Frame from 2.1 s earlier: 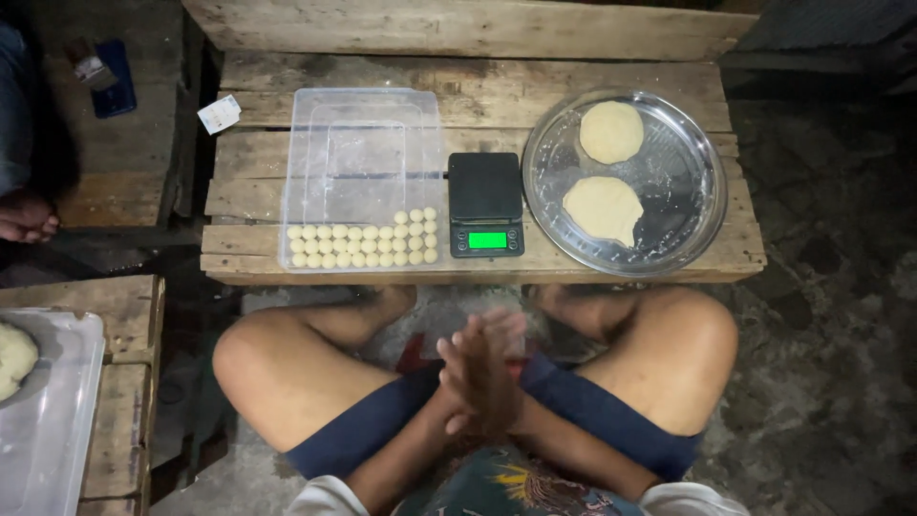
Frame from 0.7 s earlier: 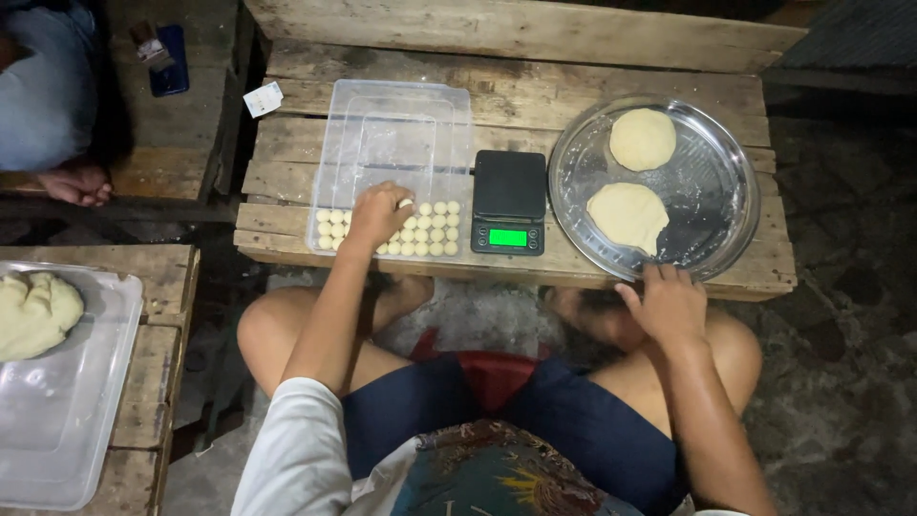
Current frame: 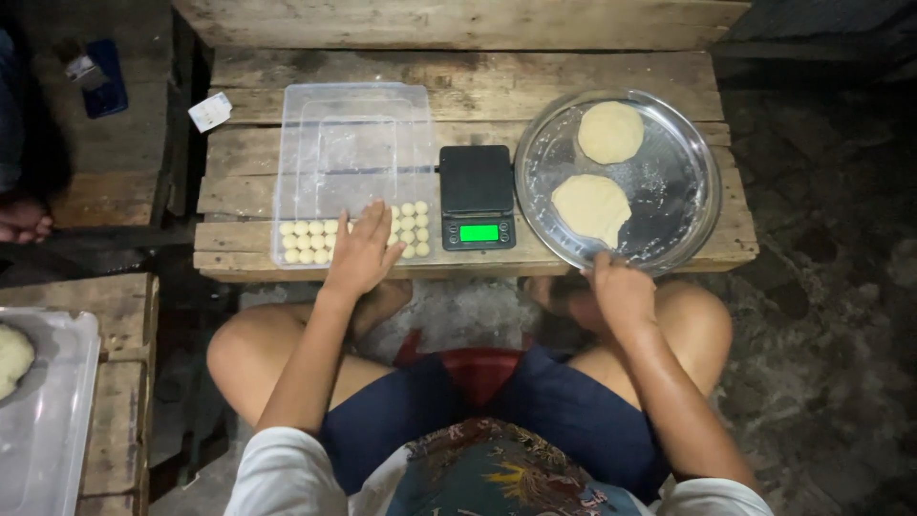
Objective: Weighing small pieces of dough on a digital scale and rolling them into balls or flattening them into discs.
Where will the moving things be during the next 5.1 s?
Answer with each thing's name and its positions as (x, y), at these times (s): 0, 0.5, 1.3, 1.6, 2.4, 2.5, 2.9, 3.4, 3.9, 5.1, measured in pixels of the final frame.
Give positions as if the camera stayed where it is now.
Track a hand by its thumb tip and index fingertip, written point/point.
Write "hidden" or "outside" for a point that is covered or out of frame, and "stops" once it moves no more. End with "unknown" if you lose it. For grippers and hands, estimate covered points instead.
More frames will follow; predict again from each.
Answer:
small dough portion: hidden hidden hidden hidden hidden hidden hidden (639, 253) (568, 260) (512, 282)
left hand: (404, 241)/(391, 209) (435, 228)/(426, 198) (588, 306)/(593, 265) (581, 299)/(594, 260) (582, 287)/(602, 219) (582, 286)/(603, 217) (585, 285)/(599, 216) (583, 286)/(601, 213) (559, 258)/(557, 239) (508, 287)/(502, 271)
right hand: (588, 276)/(606, 270) (598, 271)/(609, 253) (602, 246)/(607, 236) (590, 238)/(596, 233) (600, 248)/(596, 241) (599, 251)/(600, 241) (593, 245)/(594, 241) (642, 249)/(640, 243) (587, 261)/(590, 226) (522, 285)/(520, 281)

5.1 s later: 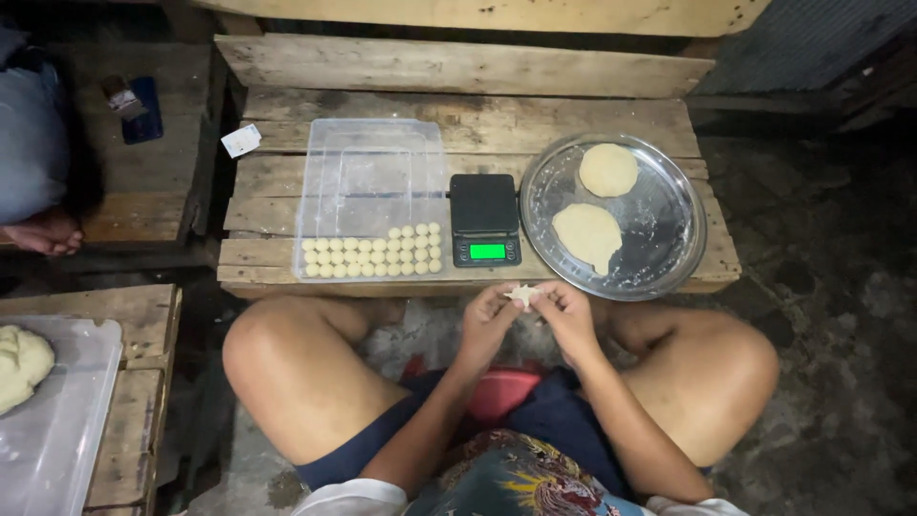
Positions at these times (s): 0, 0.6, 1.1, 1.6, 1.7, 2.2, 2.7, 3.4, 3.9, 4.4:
small dough portion: (523, 294) (487, 212) (486, 208) (482, 215) stops
tiny dough scrap: hidden hidden hidden hidden hidden hidden hidden (598, 257) (618, 237) (656, 227)
left hand: (521, 297)/(514, 284) (512, 405)/(511, 392) (507, 391)/(511, 381) (504, 392)/(512, 380) (506, 392)/(518, 377) (508, 393)/(517, 375) (513, 380)/(509, 374) (511, 463)/(548, 452) unknown
right hand: (533, 296)/(531, 292) (495, 213)/(495, 210) (491, 208)/(491, 207) (494, 215)/(483, 208) (497, 220)/(482, 205) (544, 233)/(550, 229) (589, 272)/(597, 273) (603, 257)/(606, 261) (621, 238)/(619, 241) (661, 229)/(655, 227)

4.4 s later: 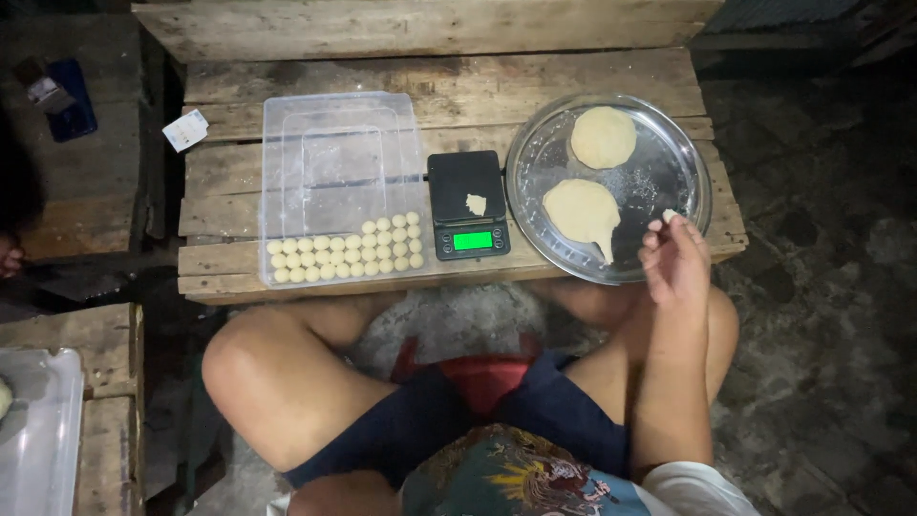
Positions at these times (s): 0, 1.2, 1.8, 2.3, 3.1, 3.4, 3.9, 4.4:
tiny dough scrap: (671, 216) (483, 205) hidden hidden hidden hidden hidden hidden
tiny dough scrap: hidden hidden hidden hidden (622, 240) (634, 231) (625, 210) (490, 208)
left hand: outside (505, 366)/(512, 353) (501, 377)/(501, 362) (505, 377)/(497, 364) stops
right hand: (676, 218)/(669, 217) (484, 201)/(488, 192) (587, 272)/(600, 265) (610, 259)/(614, 262) (622, 241)/(630, 233) (636, 229)/(652, 225) (637, 216)/(651, 206) (494, 208)/(504, 188)

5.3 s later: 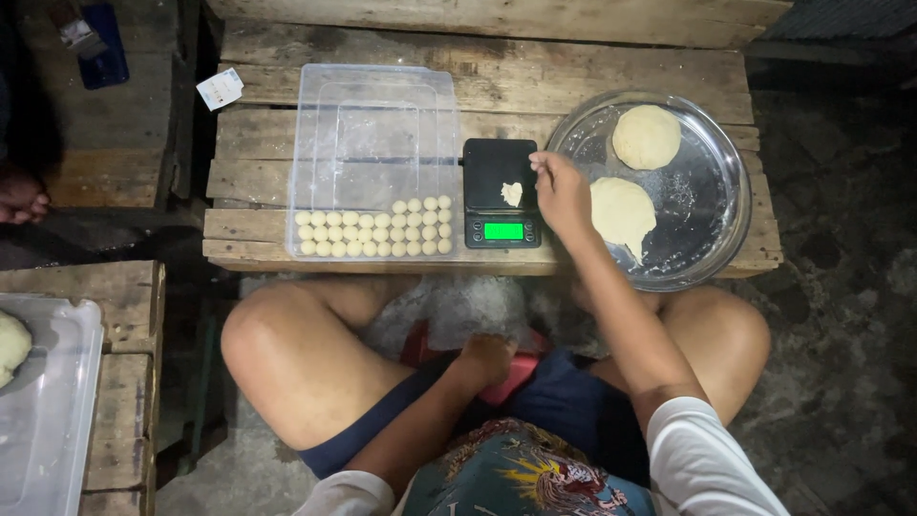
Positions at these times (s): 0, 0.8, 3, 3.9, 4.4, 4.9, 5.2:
left hand: (506, 355)/(506, 352) (507, 353)/(508, 351) (491, 379)/(548, 304) (545, 357)/(568, 320) (554, 313)/(562, 303) (531, 323)/(536, 291) (525, 319)/(529, 291)
right hand: (544, 168)/(533, 158) (508, 197)/(506, 181) (549, 351)/(553, 317) (562, 402)/(616, 322) (529, 362)/(567, 336) (524, 342)/(553, 300) (574, 296)/(529, 298)

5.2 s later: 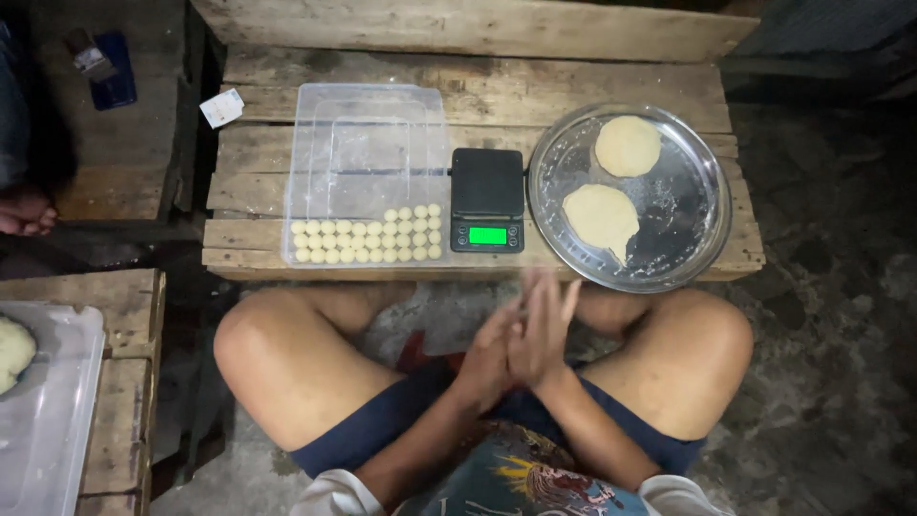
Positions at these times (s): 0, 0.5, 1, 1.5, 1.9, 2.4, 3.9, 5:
small dough portion: hidden hidden hidden (466, 338) (329, 224) (366, 205) (381, 221) (381, 221)
left hand: (509, 319)/(514, 293) (467, 338)/(510, 295) (488, 324)/(504, 315) (461, 327)/(471, 321) (348, 225)/(340, 230) (374, 206)/(368, 216) (481, 268)/(479, 236) (600, 261)/(617, 221)
right hand: (557, 297)/(515, 300) (480, 333)/(510, 300) (490, 333)/(503, 291) (544, 326)/(582, 270) (746, 274)/(781, 255) (745, 270)/(753, 256) (618, 271)/(642, 250) (617, 259)/(615, 258)

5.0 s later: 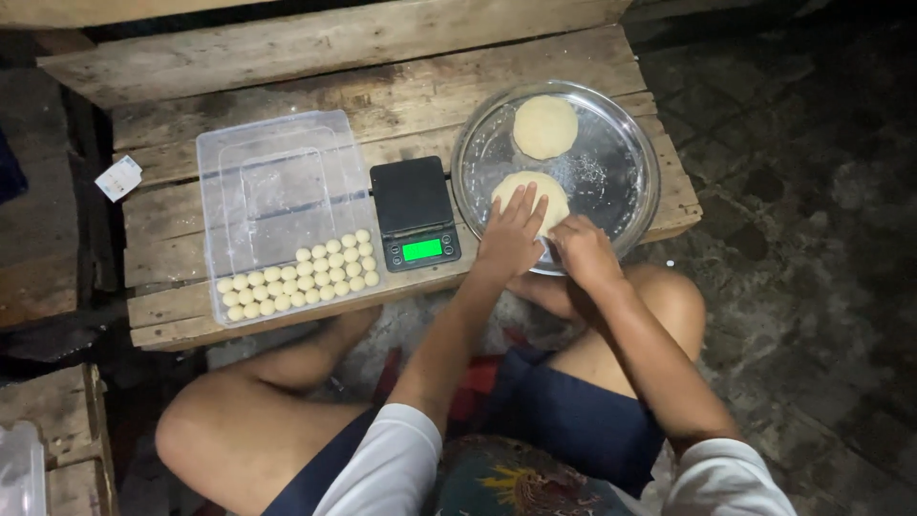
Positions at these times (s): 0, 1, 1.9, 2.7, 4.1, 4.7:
small dough portion: hidden (534, 230) (423, 205) (414, 211) stops
tiny dough scrap: hidden hidden hidden hidden (561, 221) (607, 221)
left hand: (539, 242)/(546, 198) (529, 229)/(527, 223) (421, 199)/(422, 201) (463, 358)/(463, 360) (459, 357)/(453, 353) (456, 355)/(454, 353)
right hand: (555, 236)/(552, 236) (563, 227)/(557, 199) (542, 236)/(545, 206) (558, 228)/(567, 209) (563, 227)/(565, 222) (606, 221)/(604, 220)

